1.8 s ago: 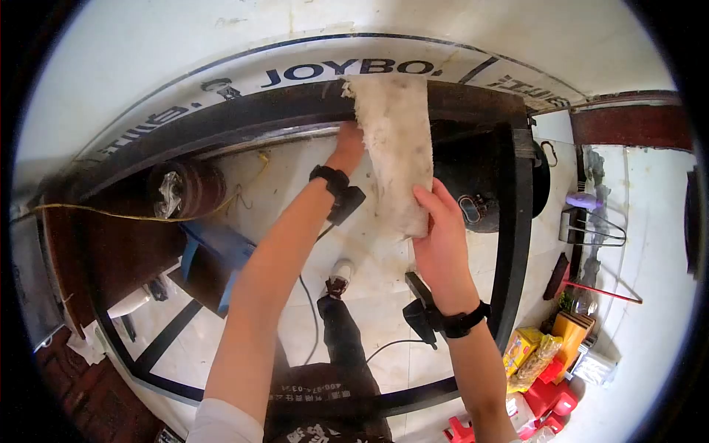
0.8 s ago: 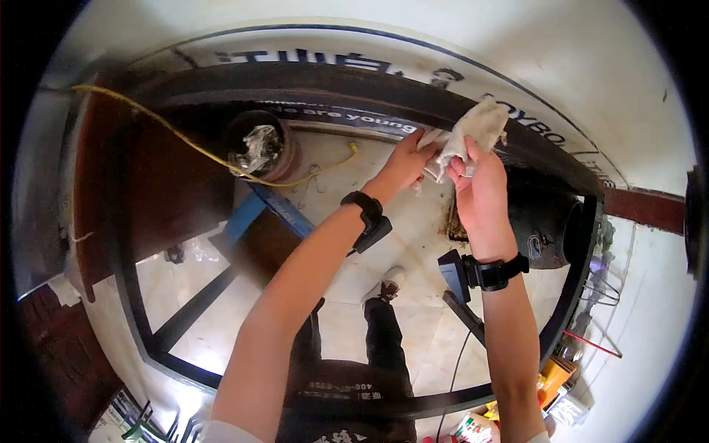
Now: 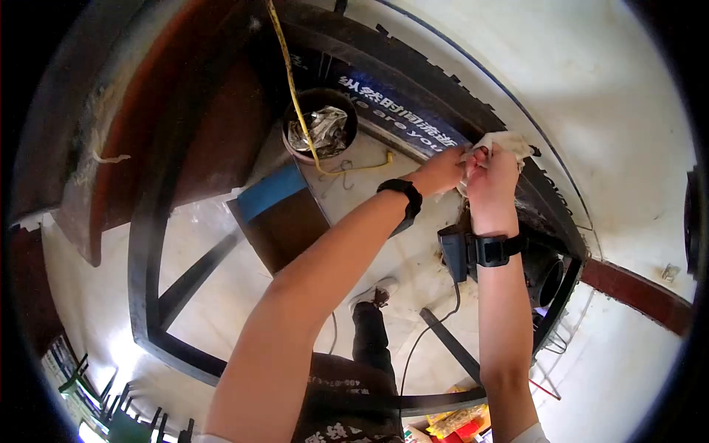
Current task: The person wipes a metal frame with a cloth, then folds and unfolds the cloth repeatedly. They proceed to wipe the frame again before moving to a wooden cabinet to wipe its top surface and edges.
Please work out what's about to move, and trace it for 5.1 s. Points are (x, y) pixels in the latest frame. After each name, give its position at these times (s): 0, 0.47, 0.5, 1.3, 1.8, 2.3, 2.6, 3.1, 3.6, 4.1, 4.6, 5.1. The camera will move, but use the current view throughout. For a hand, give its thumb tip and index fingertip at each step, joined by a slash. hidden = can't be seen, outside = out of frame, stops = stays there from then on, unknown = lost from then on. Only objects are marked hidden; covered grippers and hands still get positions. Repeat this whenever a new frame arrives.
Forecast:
dirty off-white cloth: (498, 146) (364, 58) (364, 57) (508, 177) (565, 248) (568, 241) (536, 199) (388, 77) (399, 82) (508, 170) (560, 241) (546, 236)
left hand: (467, 161)/(464, 154) (365, 98)/(364, 93) (360, 97)/(361, 92) (500, 193)/(495, 188) (553, 237)/(552, 235) (551, 239)/(548, 233) (505, 212)/(504, 185) (344, 123)/(343, 106) (389, 151)/(386, 139) (476, 208)/(473, 199) (548, 249)/(548, 242) (538, 238)/(536, 233)
right hand: (488, 136)/(486, 137) (340, 70)/(337, 73) (337, 70)/(335, 74) (534, 210)/(520, 206) (575, 271)/(572, 266) (561, 249)/(556, 244) (529, 208)/(519, 204) (373, 83)/(356, 95) (440, 125)/(419, 131) (539, 221)/(526, 223) (562, 266)/(555, 260) (551, 248)/(545, 241)

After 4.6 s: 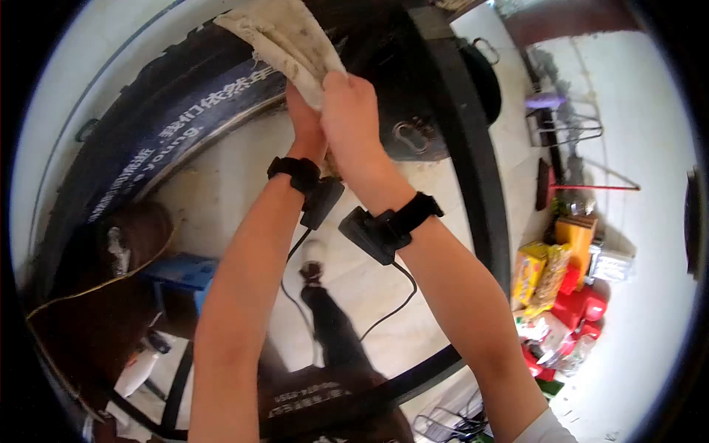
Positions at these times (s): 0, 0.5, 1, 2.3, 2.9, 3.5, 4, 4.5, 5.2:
dirty off-white cloth: (290, 44) (239, 90) (222, 91) (69, 226) (78, 205) (159, 156) (73, 183) (37, 287) (122, 394)
left hand: (315, 72)/(313, 61) (241, 106)/(245, 99) (212, 112)/(214, 99) (94, 256)/(98, 247) (129, 196)/(137, 185) (135, 169)/(162, 140) (62, 204)/(85, 167) (49, 311)/(53, 295) (133, 407)/(133, 394)
right hand: (327, 72)/(307, 84) (246, 98)/(247, 95) (218, 98)/(211, 98) (75, 278)/(83, 272) (105, 236)/(116, 230) (269, 219)/(273, 207) (79, 176)/(83, 131) (49, 308)/(38, 286) (134, 405)/(138, 401)

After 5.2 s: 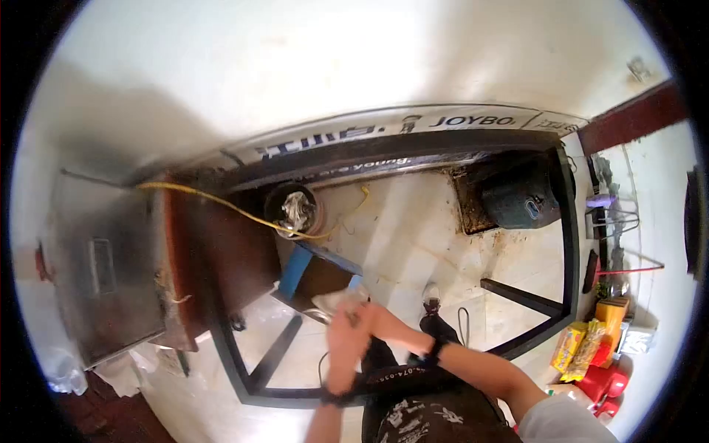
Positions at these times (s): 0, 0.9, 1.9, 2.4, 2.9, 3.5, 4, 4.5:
dirty off-white cloth: (338, 302) (606, 363) outside outside outside outside outside outside
left hand: (370, 307)/(352, 305) (606, 398)/(625, 379) outside outside outside outside outside outside
right hand: (350, 314)/(349, 314) (581, 394)/(563, 385) outside outside outside outside outside outside/(528, 436)

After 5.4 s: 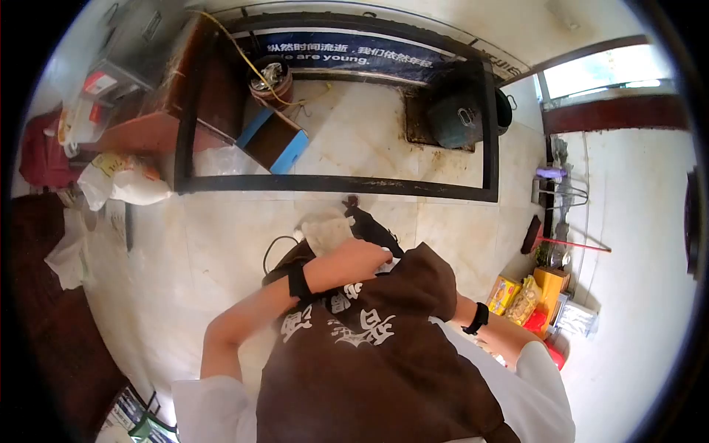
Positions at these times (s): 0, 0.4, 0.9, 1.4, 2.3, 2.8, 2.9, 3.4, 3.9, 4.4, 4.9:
dirty off-white cloth: (327, 233) (313, 240) (331, 233) (336, 233) (339, 240) (324, 239) (321, 241) (325, 261) (318, 251) (321, 237) (319, 231)
left hand: (374, 266)/(388, 257) (362, 271)/(373, 262) (376, 268)/(382, 261) (388, 268)/(387, 260) (388, 276)/(392, 267) (379, 269)/(383, 264) (378, 270)/(380, 265) (375, 296)/(384, 289) (370, 277)/(380, 269) (364, 256)/(371, 249) (357, 257)/(364, 248)
right hand: (400, 292)/(393, 273) (389, 289)/(387, 270) (388, 294)/(374, 277) (403, 293)/(400, 272) (401, 294)/(408, 270) (400, 292)/(401, 267) (398, 293)/(398, 268) (394, 311)/(389, 292) (383, 296)/(381, 280) (390, 286)/(392, 272) (390, 290)/(388, 276)

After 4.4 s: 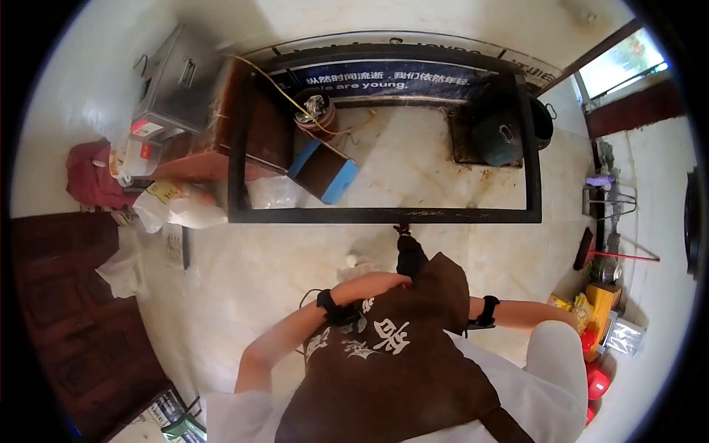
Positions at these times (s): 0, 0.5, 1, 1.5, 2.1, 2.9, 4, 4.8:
dirty off-white cloth: (360, 269) (358, 264) (345, 271) (311, 313) (327, 320) (406, 289) (315, 263) (315, 276)
left hand: (399, 287)/(407, 280) (392, 287)/(400, 279) (376, 288)/(377, 282) (353, 320)/(356, 312) (368, 324)/(371, 316) (450, 294)/(450, 288) (329, 268)/(336, 265) (326, 279)/(329, 271)
right hand: (417, 317)/(420, 304) (418, 320)/(417, 307) (397, 315)/(396, 303) (367, 339)/(366, 329) (375, 337)/(373, 328) (464, 306)/(456, 301) (397, 250)/(386, 251) (417, 290)/(414, 282)

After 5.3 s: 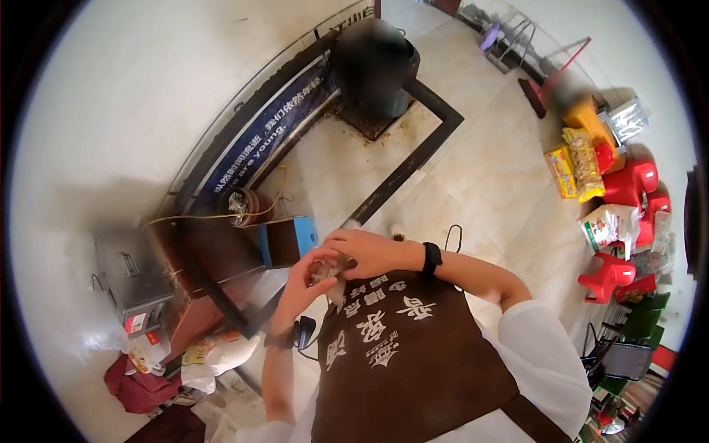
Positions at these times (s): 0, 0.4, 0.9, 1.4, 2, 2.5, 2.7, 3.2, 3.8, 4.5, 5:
dirty off-white cloth: (330, 275) (359, 236) (378, 224) (394, 187) (438, 144) (439, 150) (439, 145) (443, 134) (456, 119) (449, 129) (458, 122)
left hand: (337, 280)/(334, 254) (350, 248)/(345, 231) (365, 228)/(357, 223) (370, 185)/(370, 166) (422, 203)/(423, 181) (436, 168)/(431, 143) (441, 162)/(434, 135) (445, 149)/(448, 126) (456, 134)/(458, 113) (444, 138)/(446, 124) (453, 126)/(453, 112)
right hand: (345, 272)/(325, 251) (376, 227)/(368, 218) (400, 217)/(396, 211) (423, 180)/(420, 176) (448, 180)/(448, 174) (452, 161)/(453, 158) (449, 146)/(452, 146) (457, 132)/(456, 138) (465, 116)/(465, 122) (458, 129)/(458, 135) (465, 119)/(464, 124)

